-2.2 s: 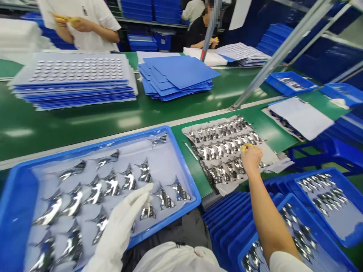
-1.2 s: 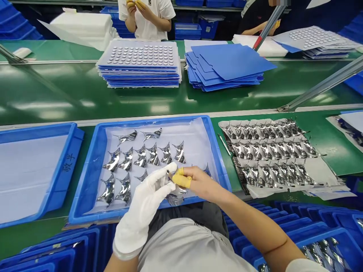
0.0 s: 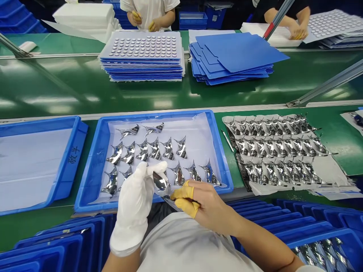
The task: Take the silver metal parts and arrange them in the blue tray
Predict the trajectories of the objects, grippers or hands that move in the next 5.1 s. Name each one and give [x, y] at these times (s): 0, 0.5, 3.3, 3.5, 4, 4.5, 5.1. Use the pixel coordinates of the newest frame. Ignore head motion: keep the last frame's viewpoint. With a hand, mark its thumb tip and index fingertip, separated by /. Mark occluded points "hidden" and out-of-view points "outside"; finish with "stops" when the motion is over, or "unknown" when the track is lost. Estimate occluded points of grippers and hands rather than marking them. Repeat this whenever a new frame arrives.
curved silver metal part: [163, 185] [163, 185] hidden hidden [332, 172] stops
curved silver metal part: [129, 131] [129, 131] [129, 131] [129, 130] [170, 171] [175, 176] [170, 188]
left hand: [147, 164]/[161, 164] [151, 166]/[164, 164] [124, 130]/[120, 130] [124, 126]/[121, 126] [161, 159]/[162, 156] [180, 184]/[171, 158] [158, 173]/[164, 169]
right hand: [176, 201]/[169, 201] [176, 200]/[169, 201] [290, 152]/[285, 150] [259, 147]/[256, 145] [179, 164]/[173, 169] [182, 180]/[183, 184] [181, 202]/[172, 203]

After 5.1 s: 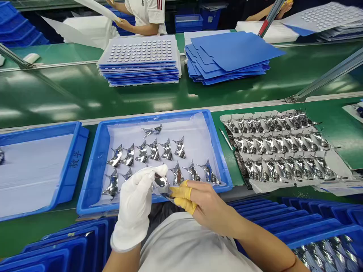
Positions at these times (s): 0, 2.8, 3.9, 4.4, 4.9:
curved silver metal part: [163, 186] [327, 157] [336, 163] stops
curved silver metal part: [152, 131] [152, 131] [173, 183] [175, 183] [176, 186]
left hand: [153, 172]/[160, 168] [146, 136]/[144, 137] [172, 169]/[174, 160] [172, 182]/[170, 161] [168, 180]/[168, 163]
right hand: [175, 200]/[168, 202] [322, 153]/[310, 151] [184, 183]/[184, 185] [185, 191]/[180, 195] [187, 194]/[183, 200]

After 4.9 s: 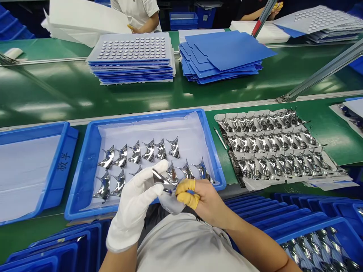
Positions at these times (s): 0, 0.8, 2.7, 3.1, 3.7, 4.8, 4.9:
curved silver metal part: [170, 187] [172, 187] [167, 203] [169, 192] [165, 190] [166, 186] [164, 184]
left hand: [159, 181]/[159, 164] [170, 176]/[167, 156] [175, 177]/[179, 167] [161, 170]/[166, 160] [156, 188]/[155, 174] [156, 168]/[156, 159] [153, 170]/[153, 158]
right hand: [177, 195]/[174, 201] [177, 186]/[181, 191] [171, 201]/[180, 201] [175, 194]/[179, 197] [174, 196]/[173, 199] [166, 185]/[169, 190] [165, 188]/[165, 192]

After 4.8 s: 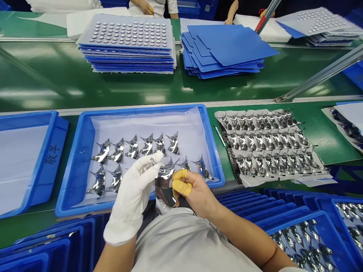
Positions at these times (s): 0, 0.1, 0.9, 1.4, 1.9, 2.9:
curved silver metal part: [166, 182] [163, 180] [158, 171] [163, 177] [163, 183] [164, 192]
thin pen-like tool: [220, 136] [220, 136] [219, 129] [221, 125] [172, 181] [173, 191]
left hand: [160, 164]/[158, 155] [156, 166]/[155, 154] [154, 169]/[155, 159] [157, 171]/[162, 166] [159, 174]/[161, 166] [158, 181]/[163, 174]
right hand: [170, 182]/[173, 187] [168, 185]/[169, 189] [219, 133]/[216, 129] [221, 132]/[218, 130] [180, 187]/[167, 179] [178, 190]/[164, 185]

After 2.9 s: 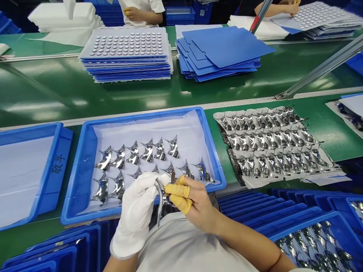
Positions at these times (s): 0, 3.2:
thin pen-like tool: [168, 196] [169, 185]
left hand: [155, 187]/[159, 179] [162, 182]/[164, 174]
right hand: [173, 196]/[159, 191] [170, 186]/[159, 187]

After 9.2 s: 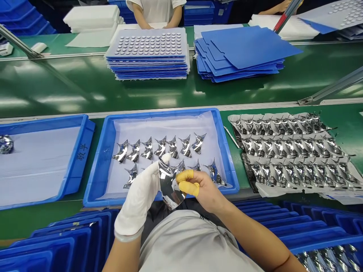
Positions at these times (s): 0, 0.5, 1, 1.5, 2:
right hand: [175, 186]/[175, 184] [180, 188]/[179, 190] [180, 192]/[177, 196] [182, 206]/[173, 203] [182, 205]/[175, 207]

